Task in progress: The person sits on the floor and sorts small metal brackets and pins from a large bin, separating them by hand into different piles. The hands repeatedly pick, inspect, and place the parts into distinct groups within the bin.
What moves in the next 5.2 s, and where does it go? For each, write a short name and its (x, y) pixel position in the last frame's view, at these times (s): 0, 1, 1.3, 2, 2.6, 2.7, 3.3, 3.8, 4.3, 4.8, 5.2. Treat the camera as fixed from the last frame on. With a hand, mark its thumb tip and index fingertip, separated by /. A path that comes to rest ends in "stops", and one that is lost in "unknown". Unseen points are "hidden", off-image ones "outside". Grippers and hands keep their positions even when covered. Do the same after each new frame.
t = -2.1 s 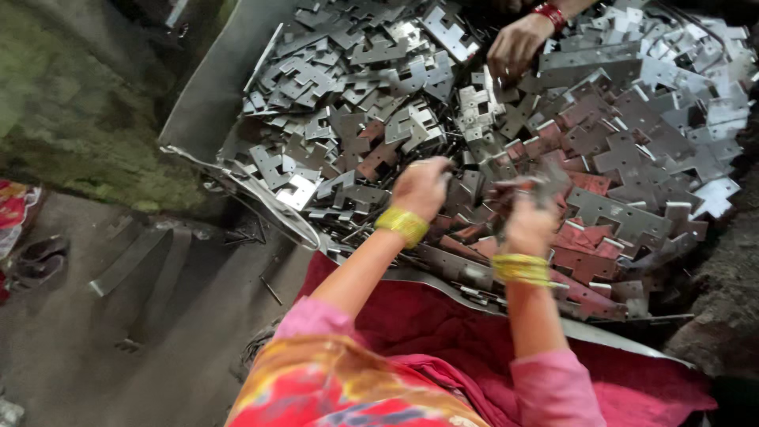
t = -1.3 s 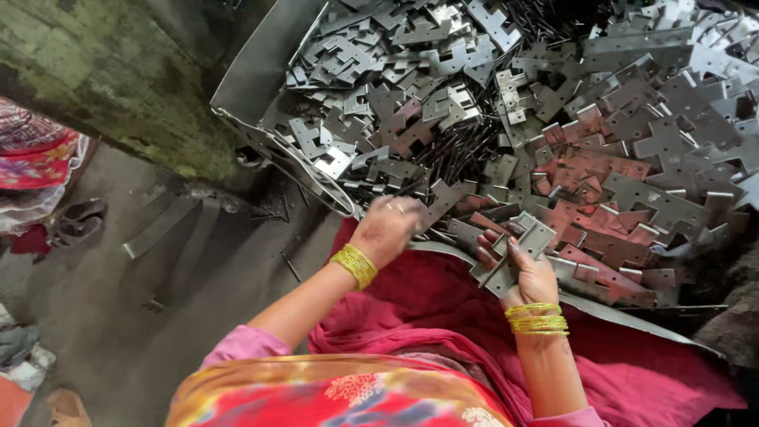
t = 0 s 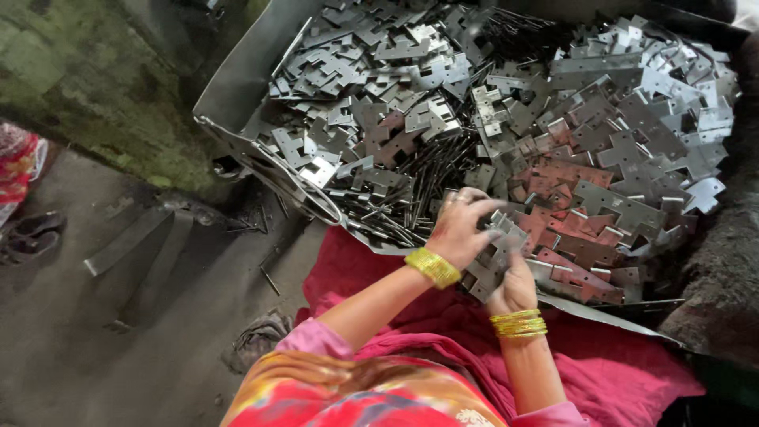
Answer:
steel hinge leaf: (500, 251) outside hidden hidden hidden hidden hidden hidden hidden hidden hidden
notched steel hinge leaf: (489, 257) outside hidden hidden hidden hidden hidden hidden hidden hidden hidden
steel hinge leaf: hidden hidden (468, 169) (427, 178) (554, 285) (519, 261) (505, 256) (503, 232) (479, 273) outside outside
notched steel hinge leaf: hidden hidden hidden hidden hidden hidden (439, 172) (485, 244) (473, 278) outside outside
steel hinge leaf: hidden hidden hidden hidden hidden hidden hidden hidden hidden (432, 173) (454, 170)
left hand: (494, 235)/(497, 208) (389, 174)/(392, 171) (455, 178)/(422, 135) (370, 233)/(369, 224) (500, 190)/(501, 172) (470, 179)/(468, 166) (443, 146)/(442, 139) (498, 200)/(490, 176) (462, 271)/(464, 264) (389, 178)/(384, 177) (439, 161)/(442, 149)
right hand: (522, 242)/(498, 228) outside (665, 235)/(672, 238) (428, 189)/(433, 190) (558, 263)/(549, 253) (520, 245)/(517, 234) (506, 241)/(502, 231) (507, 220)/(495, 212) (485, 280)/(494, 265) outside outside

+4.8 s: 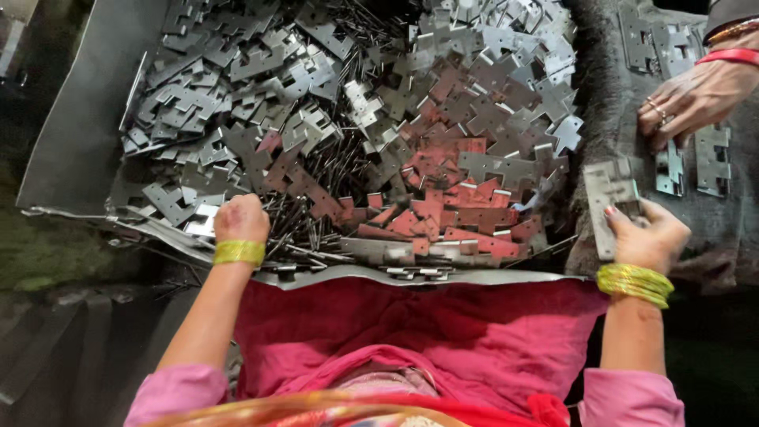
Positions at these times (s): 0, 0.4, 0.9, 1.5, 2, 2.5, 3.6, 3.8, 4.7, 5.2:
steel hinge leaf: (615, 204) (655, 169) (637, 192) hidden hidden hidden hidden hidden hidden hidden
notched steel hinge leaf: (605, 209) (644, 176) (627, 197) hidden hidden hidden hidden hidden hidden hidden
steel hinge leaf: (305, 190) (304, 193) (288, 213) (423, 270) (325, 198) (461, 163) (368, 219) (357, 250) hidden hidden
notched steel hinge leaf: hidden hidden hidden hidden hidden (318, 204) (354, 247) (348, 262) hidden hidden
steel hinge leaf: hidden hidden hidden hidden hidden hidden hidden hidden (267, 240) (365, 239)
left hand: (261, 211)/(256, 212) (278, 193)/(276, 180) (269, 200)/(268, 189) (381, 252)/(384, 239) (174, 283)/(179, 273) (309, 196)/(295, 194) (348, 254)/(344, 249) (337, 260)/(340, 251) (242, 242)/(236, 233) (301, 271)/(289, 251)
right hand: (605, 209)/(623, 199) (646, 174)/(664, 173) (632, 198)/(664, 194) (423, 274)/(408, 243) (327, 182)/(327, 183) (442, 174)/(442, 156) (352, 222)/(347, 207) (368, 259)/(353, 224) unknown

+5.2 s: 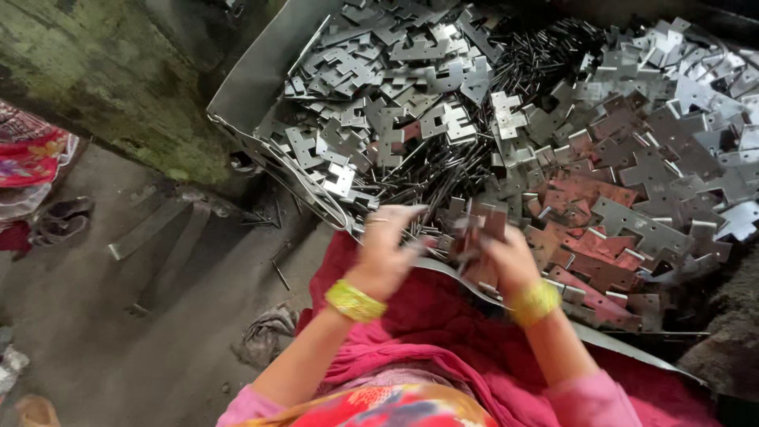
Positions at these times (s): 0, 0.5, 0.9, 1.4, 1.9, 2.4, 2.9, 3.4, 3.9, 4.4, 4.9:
steel hinge leaf: (480, 237) (492, 150) (616, 278) (468, 242) (511, 248) (489, 239) (469, 262) outside hidden hidden hidden
notched steel hinge leaf: hidden hidden hidden hidden (452, 215) (480, 241) (462, 269) outside hidden hidden hidden
thin metal pin: hidden hidden (574, 263) (450, 265) (494, 258) hidden hidden hidden hidden hidden hidden
steel hinge leaf: hidden hidden hidden hidden hidden hidden hidden (438, 149) (519, 242) (495, 144) (609, 302)
left hand: (423, 239)/(419, 217) (395, 215)/(396, 210) (522, 171)/(523, 161) (412, 213)/(416, 200) (431, 224)/(433, 219) (468, 245)/(460, 233) (454, 249)/(458, 244) (422, 168)/(414, 168) (469, 274)/(475, 259) (405, 212)/(403, 201) (473, 142)/(473, 136)
right hand: (476, 229)/(465, 224) (493, 169)/(501, 167) (615, 253)/(607, 241) (462, 228)/(459, 220) (505, 235)/(497, 227) (500, 230)/(484, 224) (481, 271)/(490, 250) outside (520, 216)/(502, 209) (479, 155)/(489, 156) (629, 278)/(615, 268)

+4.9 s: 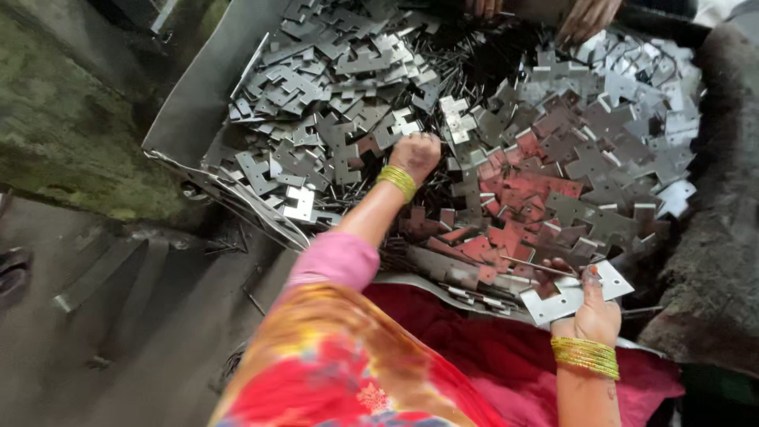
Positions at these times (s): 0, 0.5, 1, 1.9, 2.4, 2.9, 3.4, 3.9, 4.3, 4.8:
steel hinge leaf: (578, 293) (527, 281) (527, 288) (505, 280) (458, 248) (434, 232) (445, 228) (455, 232) (426, 268) (753, 223)
notched steel hinge leaf: hidden hidden hidden (495, 280) (458, 250) (430, 235) (414, 202) (416, 205) stops
notched steel hinge leaf: hidden hidden hidden hidden hidden hidden hidden (448, 238) (418, 275) (736, 225)
thin metal pin: (537, 267) (511, 284) (509, 297) hidden hidden hidden hidden hidden hidden hidden
left hand: (433, 145)/(433, 138) (451, 244)/(448, 229) (397, 206)/(396, 200) (521, 262)/(544, 236) (438, 253)/(427, 238) (403, 233)/(410, 220) (392, 194)/(392, 188) (448, 214)/(446, 194) (410, 279)/(410, 270) (361, 205)/(356, 201)
right hand: (593, 268)/(580, 259) (534, 264)/(530, 253) (529, 271)/(519, 264) (544, 256)/(507, 235) (463, 234)/(447, 227) (442, 218)/(429, 214) (441, 222)/(442, 208) (467, 220)/(455, 205) (443, 260)/(461, 228) (745, 251)/outside

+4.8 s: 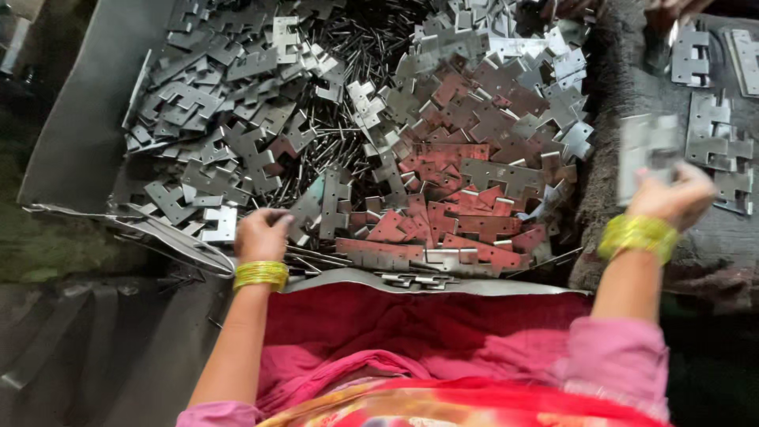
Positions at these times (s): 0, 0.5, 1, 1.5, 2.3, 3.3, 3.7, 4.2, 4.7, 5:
steel hinge leaf: hidden (388, 266) (361, 153) (470, 153) (379, 243) (433, 254) (700, 152) hidden hidden hidden
notched steel hinge leaf: hidden hidden hidden hidden (335, 234) (426, 262) (684, 156) hidden hidden hidden
steel hinge leaf: hidden hidden hidden hidden hidden hidden hidden (364, 216) (346, 153) (367, 128)
left hand: (289, 218)/(284, 215) (373, 254)/(382, 239) (209, 315)/(210, 307) (329, 229)/(324, 220) (331, 261)/(331, 247) (420, 248)/(420, 234) (332, 198)/(318, 188) (333, 206)/(338, 205) (282, 244)/(276, 231) (282, 247)/(279, 237)
right hand: (649, 182)/(681, 172) (391, 279)/(378, 260) (377, 164)/(379, 163) (454, 155)/(469, 152) (386, 216)/(361, 216) (451, 263)/(449, 248) (686, 167)/(737, 163) (385, 231)/(391, 186) (352, 167)/(353, 160) (363, 142)/(368, 136)

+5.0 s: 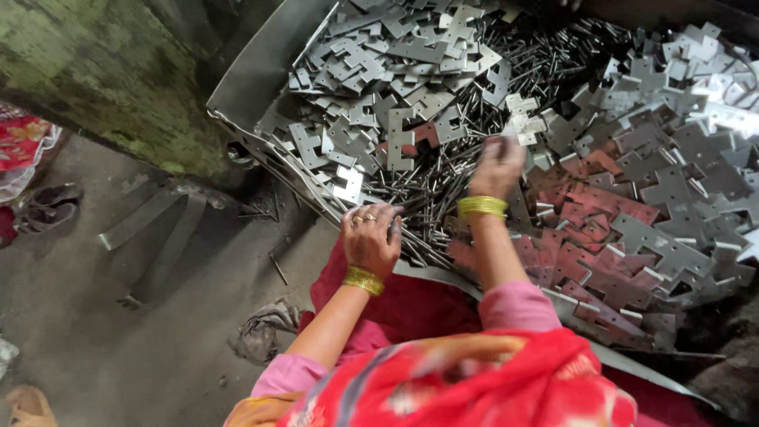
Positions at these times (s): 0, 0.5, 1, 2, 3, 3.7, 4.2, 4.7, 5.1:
steel hinge leaf: (508, 136) (583, 273) (509, 247) (473, 252) hidden hidden hidden hidden hidden
notched steel hinge leaf: hidden hidden (441, 215) (467, 258) hidden hidden hidden hidden hidden
steel hinge leaf: hidden hidden hidden hidden (533, 253) (449, 195) (642, 269) (511, 254) (527, 243)
left hand: (398, 221)/(397, 211) (484, 205)/(482, 202) (420, 199)/(429, 194) (454, 261)/(459, 245) (490, 257)/(484, 235) (382, 219)/(384, 206) (463, 225)/(467, 218) (459, 216)/(460, 212) (462, 191)/(464, 189)
right hand: (498, 148)/(503, 144) (590, 249)/(582, 236) (504, 238)/(505, 223) (480, 248)/(491, 229) (548, 243)/(529, 231) (471, 200)/(470, 195) (657, 243)/(657, 233) (510, 239)/(510, 223) (517, 237)/(518, 222)

